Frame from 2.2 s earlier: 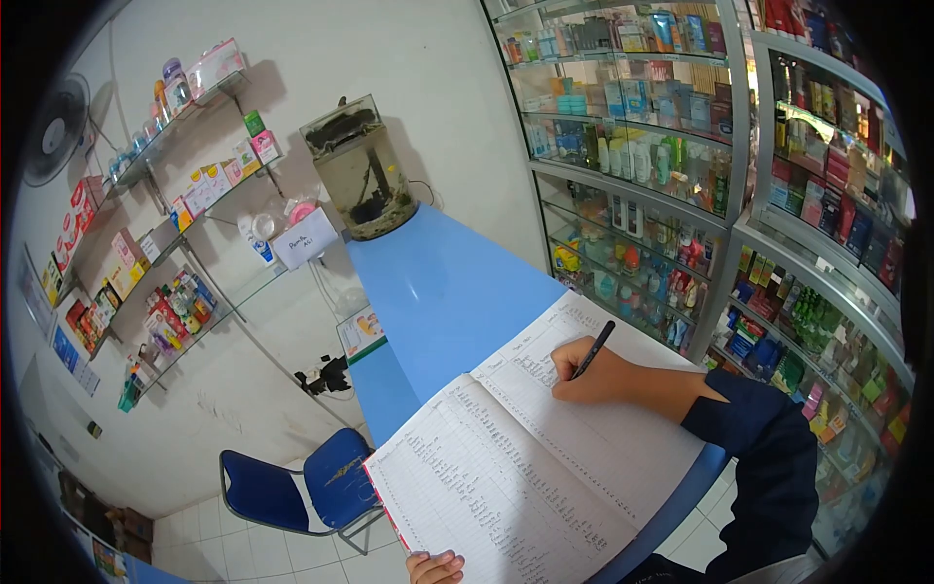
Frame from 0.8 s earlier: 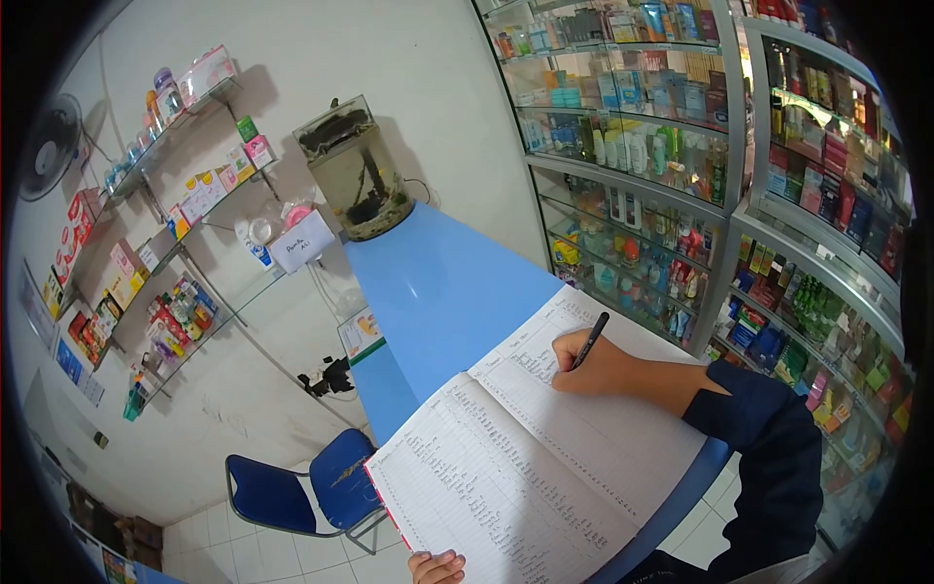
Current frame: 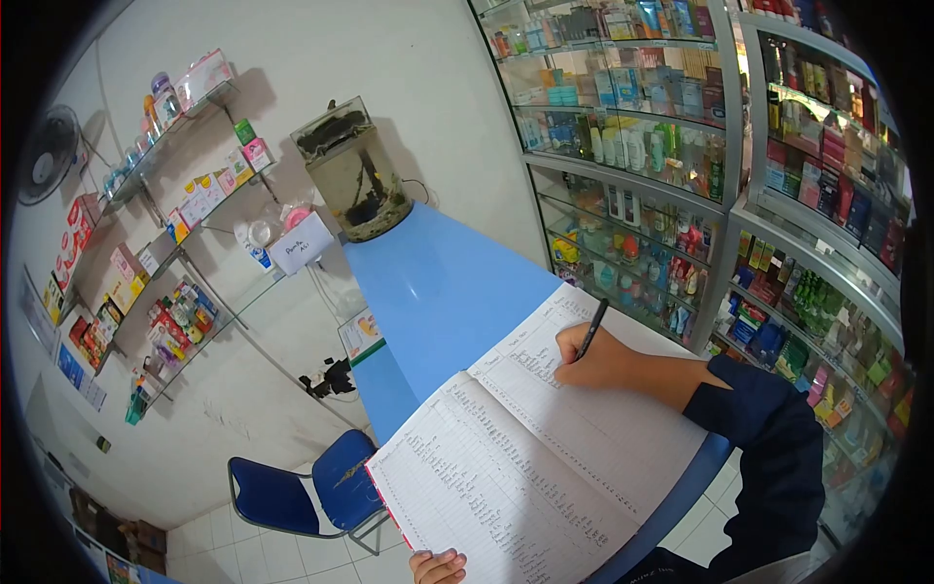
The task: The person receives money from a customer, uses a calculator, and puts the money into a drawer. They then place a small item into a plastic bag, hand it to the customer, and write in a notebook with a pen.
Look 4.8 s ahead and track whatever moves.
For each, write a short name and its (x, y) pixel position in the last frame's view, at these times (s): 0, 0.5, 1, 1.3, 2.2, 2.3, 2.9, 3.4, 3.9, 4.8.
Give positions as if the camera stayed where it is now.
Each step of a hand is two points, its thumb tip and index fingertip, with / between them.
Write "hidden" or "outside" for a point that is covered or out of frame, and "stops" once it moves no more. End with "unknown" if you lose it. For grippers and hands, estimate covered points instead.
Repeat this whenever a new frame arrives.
black pen: (591, 330) (598, 336) (595, 331) (597, 332) (600, 326) (597, 330) (596, 328) (620, 297) (616, 289) (613, 278)
left hand: outside/(465, 573) outside/(465, 572) outside/(465, 571) outside/(466, 572) outside/(466, 570) outside/(466, 570) outside/(464, 570) outside/(465, 572) outside/(551, 538) (726, 468)/(752, 411)
right hand: (559, 374)/(582, 364) (563, 375)/(582, 365) (564, 373)/(584, 363) (565, 372)/(586, 362) (565, 364)/(587, 357) (567, 366)/(588, 358) (568, 365)/(589, 356) (574, 306)/(586, 305) (576, 301)/(585, 296) (584, 319)/(599, 312)

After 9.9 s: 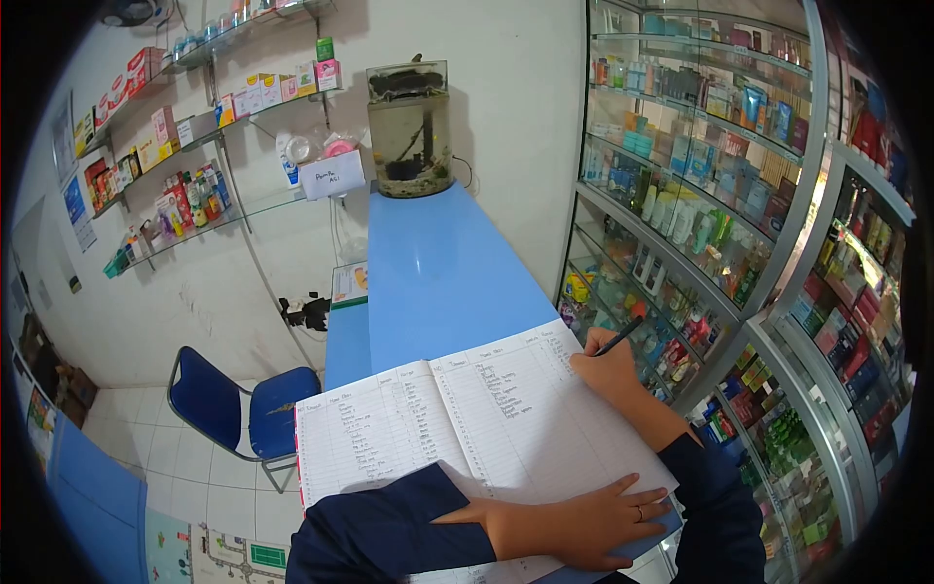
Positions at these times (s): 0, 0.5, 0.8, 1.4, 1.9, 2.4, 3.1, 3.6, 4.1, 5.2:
black pen: (614, 340) (622, 346) (617, 350) (616, 349) (617, 346) (619, 343) (624, 351) (621, 354) (622, 351) (620, 361)

